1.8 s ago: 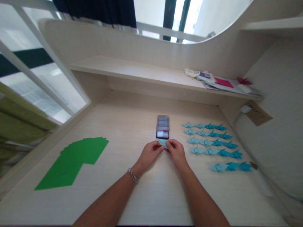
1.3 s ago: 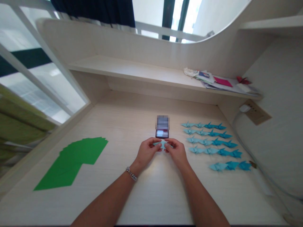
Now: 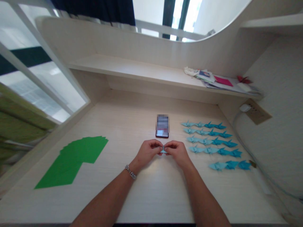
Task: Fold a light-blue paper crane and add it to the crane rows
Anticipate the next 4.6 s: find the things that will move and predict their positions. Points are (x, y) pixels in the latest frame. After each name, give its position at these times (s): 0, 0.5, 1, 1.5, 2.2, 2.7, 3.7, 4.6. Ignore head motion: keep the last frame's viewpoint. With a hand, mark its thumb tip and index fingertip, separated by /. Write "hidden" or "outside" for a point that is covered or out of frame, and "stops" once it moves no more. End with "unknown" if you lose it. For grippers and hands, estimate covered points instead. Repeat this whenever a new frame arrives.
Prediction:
light-blue folded origami paper: (163, 151) (164, 152) (163, 151) (162, 151) (162, 143) (163, 139) (163, 148) (162, 150)
left hand: (163, 149)/(164, 148) (163, 149)/(164, 148) (163, 147)/(163, 147) (163, 149)/(160, 145) (159, 143)/(159, 138) (161, 144)/(164, 141) (163, 148)/(163, 147) (161, 149)/(162, 148)
right hand: (164, 149)/(164, 147) (165, 147)/(164, 147) (164, 148)/(164, 147) (163, 148)/(165, 145) (172, 141)/(171, 138) (164, 143)/(163, 140) (163, 147)/(162, 146) (163, 149)/(163, 147)

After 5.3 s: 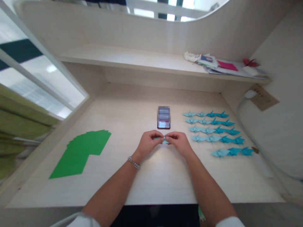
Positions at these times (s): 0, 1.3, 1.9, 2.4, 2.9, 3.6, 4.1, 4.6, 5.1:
light-blue folded origami paper: (165, 141) (164, 140) (163, 134) (163, 131) (164, 133) (164, 130) stops
left hand: (164, 139)/(164, 138) (163, 138)/(162, 134) (164, 137)/(162, 131) (164, 137)/(160, 127) (164, 136)/(161, 129) (163, 135)/(162, 132) (164, 135)/(163, 134) stops

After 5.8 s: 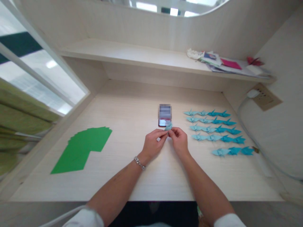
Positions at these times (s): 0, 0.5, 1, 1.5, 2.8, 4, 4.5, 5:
light-blue folded origami paper: (168, 127) (168, 129) (167, 130) (165, 132) (165, 137) stops
left hand: (167, 136)/(170, 133) (166, 134)/(167, 132) (165, 134)/(166, 131) (164, 132)/(161, 129) (166, 134)/(166, 133) (167, 136)/(167, 136) stops

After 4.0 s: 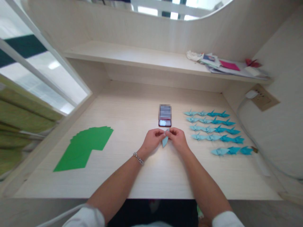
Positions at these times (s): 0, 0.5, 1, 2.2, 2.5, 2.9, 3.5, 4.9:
light-blue folded origami paper: (165, 139) (166, 140) (166, 138) (168, 132) (166, 134) (166, 132) (165, 130) (166, 136)
left hand: (167, 135)/(167, 135) (168, 137)/(168, 137) (167, 135)/(167, 136) (165, 132)/(164, 133) (167, 134)/(165, 133) (165, 133)/(163, 130) (165, 133)/(164, 131) (165, 136)/(166, 133)
right hand: (166, 133)/(166, 134) (168, 131)/(168, 132) (169, 129)/(167, 130) (172, 129)/(173, 126) (169, 130)/(173, 126) (167, 132)/(169, 130) (166, 133)/(167, 130) (167, 136)/(168, 133)

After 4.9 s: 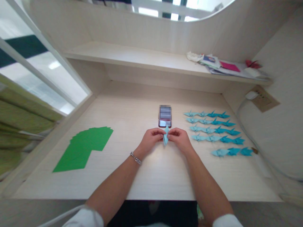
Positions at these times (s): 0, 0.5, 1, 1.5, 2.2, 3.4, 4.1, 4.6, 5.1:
light-blue folded origami paper: (166, 137) (165, 137) (166, 136) (167, 130) (165, 139) (165, 140) (166, 133) (166, 135) (165, 133)

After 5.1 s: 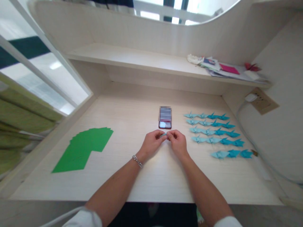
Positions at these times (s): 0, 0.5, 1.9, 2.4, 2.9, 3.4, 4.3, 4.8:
left hand: (166, 137)/(166, 137) (164, 134)/(161, 128) (164, 134)/(164, 131) (165, 136)/(165, 130) (166, 136)/(166, 136) (169, 140)/(168, 138) (165, 133)/(166, 135) (166, 135)/(166, 136)

